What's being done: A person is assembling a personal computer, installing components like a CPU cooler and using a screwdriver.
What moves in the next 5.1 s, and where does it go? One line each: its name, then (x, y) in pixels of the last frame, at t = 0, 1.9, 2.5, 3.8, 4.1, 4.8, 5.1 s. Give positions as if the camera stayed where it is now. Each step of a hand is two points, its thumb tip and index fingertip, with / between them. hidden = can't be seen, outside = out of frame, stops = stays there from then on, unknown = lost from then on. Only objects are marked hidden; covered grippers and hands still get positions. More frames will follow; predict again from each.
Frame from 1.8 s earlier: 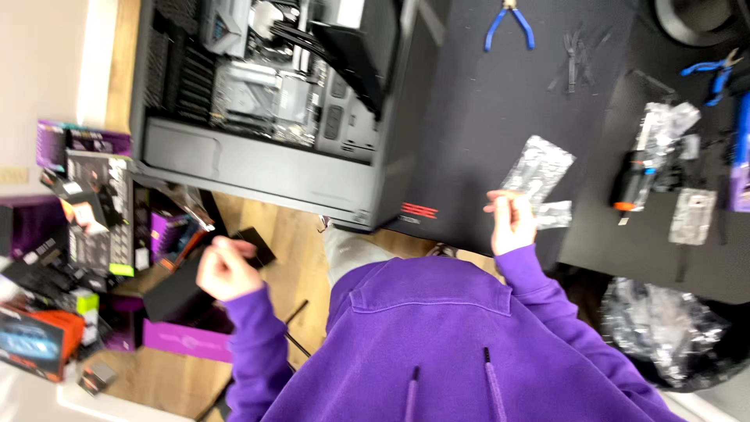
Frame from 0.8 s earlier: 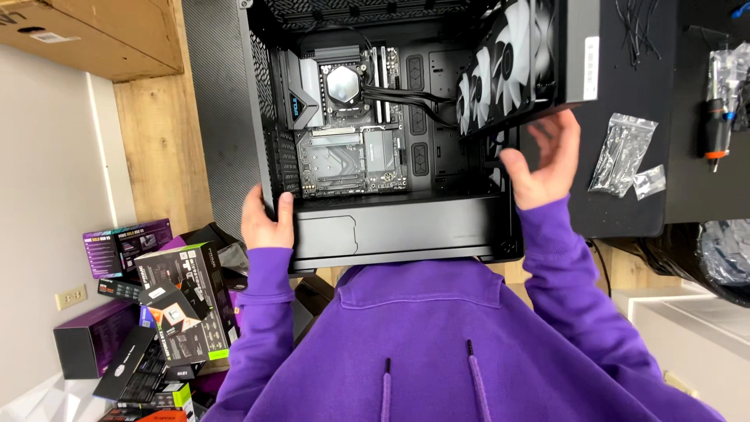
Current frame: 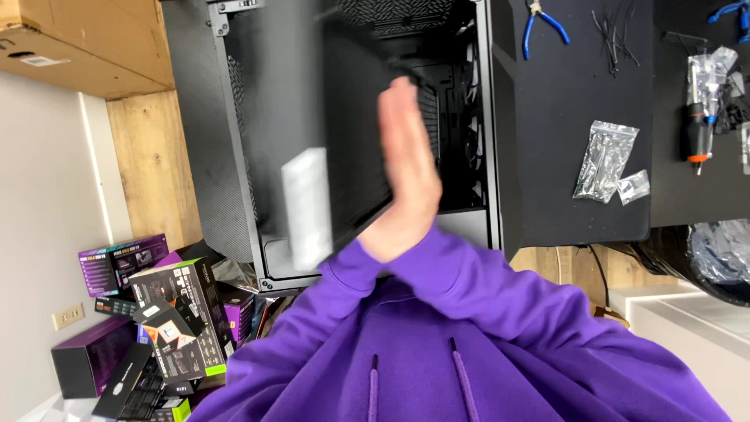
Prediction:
black PC case: (387, 141) (288, 111) (315, 121) (360, 130) (369, 139) (374, 138) (361, 135)
CPU cooler radiator with three fans: (322, 135) hidden (144, 398) hidden (136, 328) (156, 272) (186, 166)
right hand: (369, 153)/(373, 112) outside outside outside outside outside (483, 42)/(466, 45)

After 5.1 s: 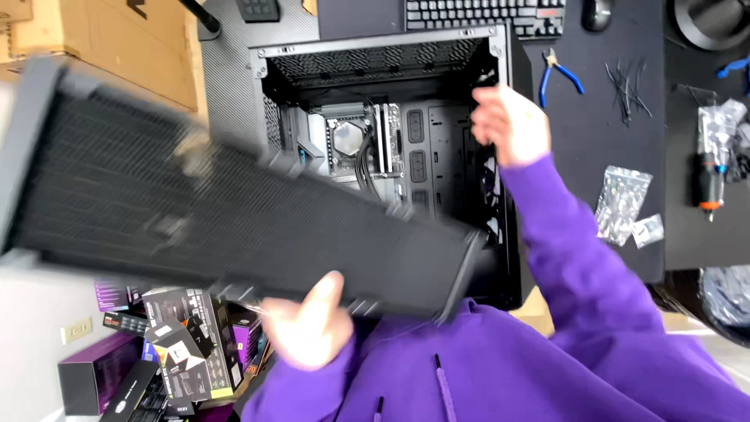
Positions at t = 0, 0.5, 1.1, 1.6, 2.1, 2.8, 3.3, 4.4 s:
CPU cooler radiator with three fans: (229, 205) (545, 111) (526, 106) (520, 101) (513, 125) stops
small clear screw bag: (647, 230) (647, 230) (647, 230) (647, 230) (647, 230) (647, 229) (675, 306) (547, 215)
left hand: (343, 289)/(330, 284) (507, 175)/(475, 135) (512, 154)/(474, 118) (495, 175)/(467, 127) (413, 262)/(416, 254) (710, 337)/(709, 332) (679, 306)/(661, 310) (549, 211)/(548, 215)
right hand: (502, 92)/(486, 93) (487, 225)/(493, 205) (556, 288)/(539, 281) (550, 266)/(533, 263) (577, 311)/(566, 305) (648, 238)/(667, 236) (679, 298)/(668, 295) (555, 201)/(551, 203)

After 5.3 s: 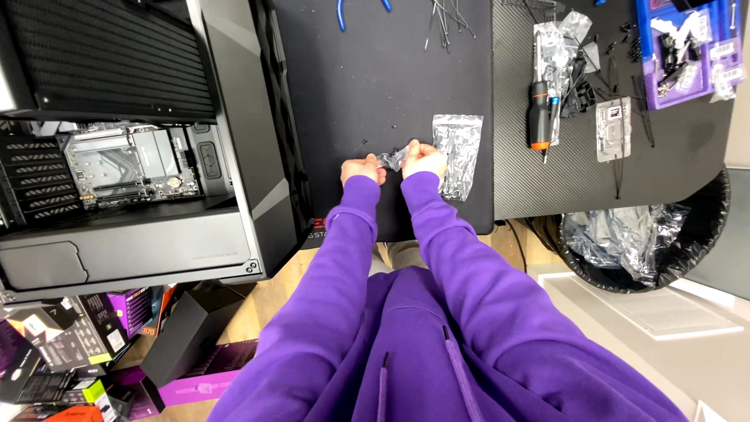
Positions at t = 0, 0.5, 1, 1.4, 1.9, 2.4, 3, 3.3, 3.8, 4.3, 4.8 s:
small clear screw bag: (393, 159) (392, 166) (388, 172) (380, 156) (368, 94) stops
black and orange screwdriver: (538, 114) (538, 114) (538, 114) (538, 114) (538, 114) (537, 105) (580, 136) (433, 341) (134, 388) outside outside
left hand: (372, 158)/(381, 166) (369, 160)/(378, 173) (367, 167)/(377, 181) (354, 151)/(362, 167) (349, 123)/(340, 116) (368, 130)/(368, 132) (381, 271)/(379, 263) (329, 361)/(323, 349) outside outside outside
right hand: (414, 141)/(408, 150) (411, 144)/(406, 152) (407, 146)/(402, 152) (406, 143)/(400, 148) (569, 106)/(587, 96) (527, 95)/(564, 79) (569, 138)/(569, 136) (423, 359)/(418, 352) (98, 408)/(117, 398) outside outside

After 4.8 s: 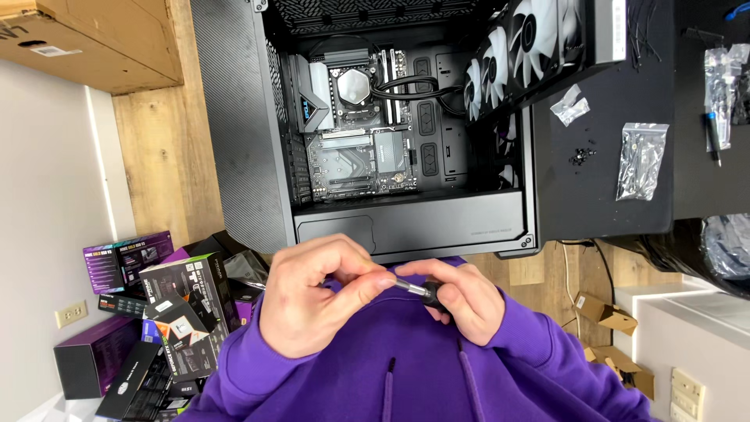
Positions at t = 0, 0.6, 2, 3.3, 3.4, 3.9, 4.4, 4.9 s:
black and orange screwdriver: (428, 292) (448, 231) (394, 101) (384, 111) (388, 119) hidden hidden hidden
small black screw: (391, 280) (448, 183) hidden hidden hidden hidden hidden hidden
left hand: (392, 278)/(378, 283) (408, 257)/(399, 240) (398, 90)/(378, 86) (396, 122)/(376, 97) (383, 116)/(380, 96) (388, 118)/(387, 97) (386, 121)/(389, 99) (380, 112)/(390, 95)
right hand: (441, 291)/(400, 271) (441, 242)/(416, 240) (381, 123)/(383, 122) (373, 123)/(388, 131) (378, 126)/(388, 130) (390, 125)/(395, 133) stops

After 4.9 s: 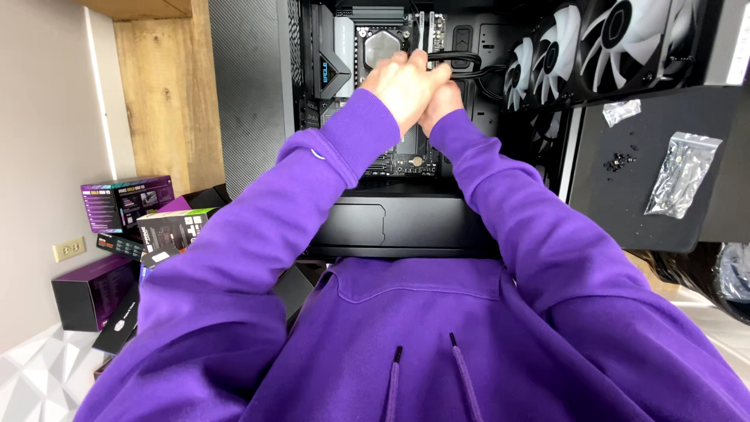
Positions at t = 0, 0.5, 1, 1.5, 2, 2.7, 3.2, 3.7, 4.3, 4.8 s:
black and orange screwdriver: hidden hidden hidden hidden (424, 98) (354, 226) (390, 281) (340, 272) (320, 262) (322, 274)
left hand: (412, 87)/(427, 68) (416, 92)/(423, 73) (419, 93)/(420, 69) (412, 92)/(420, 79) (405, 107)/(412, 92) (335, 260)/(318, 241) (383, 320)/(358, 301) (325, 311)/(301, 286) (270, 298)/(269, 255) (277, 307)/(269, 267)
right hand: (419, 99)/(424, 110) (417, 102)/(423, 110) (417, 99)/(419, 107) (413, 101)/(416, 102) (504, 253)/(493, 241) (622, 183)/(621, 178) (619, 168)/(618, 170) (648, 171)/(641, 179) (514, 276)/(528, 266) (477, 247)/(495, 226)

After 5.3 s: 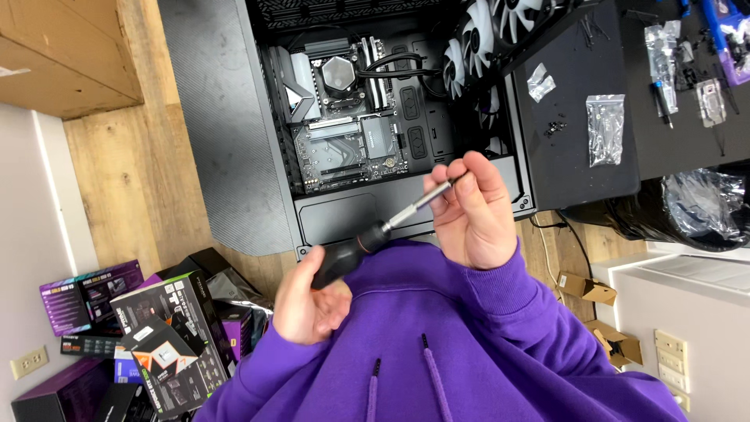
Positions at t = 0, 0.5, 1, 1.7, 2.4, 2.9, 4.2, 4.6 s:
black and orange screwdriver: (357, 246) (284, 211) (357, 147) (370, 174) (380, 162) (391, 167) (385, 170) (384, 171)
small black screw: (464, 175) (385, 152) hidden hidden hidden hidden hidden hidden
left hand: (314, 251)/(343, 254) (269, 221)/(263, 204) (361, 154)/(356, 134) (390, 173)/(366, 167) (383, 173)/(376, 167) (384, 177)/(385, 170) (376, 176)/(381, 170) (383, 179)/(373, 171)
right hand: (464, 182)/(469, 159) (532, 183)/(509, 167) (527, 136)/(543, 110) (501, 141)/(524, 101) (507, 141)/(525, 100) stops

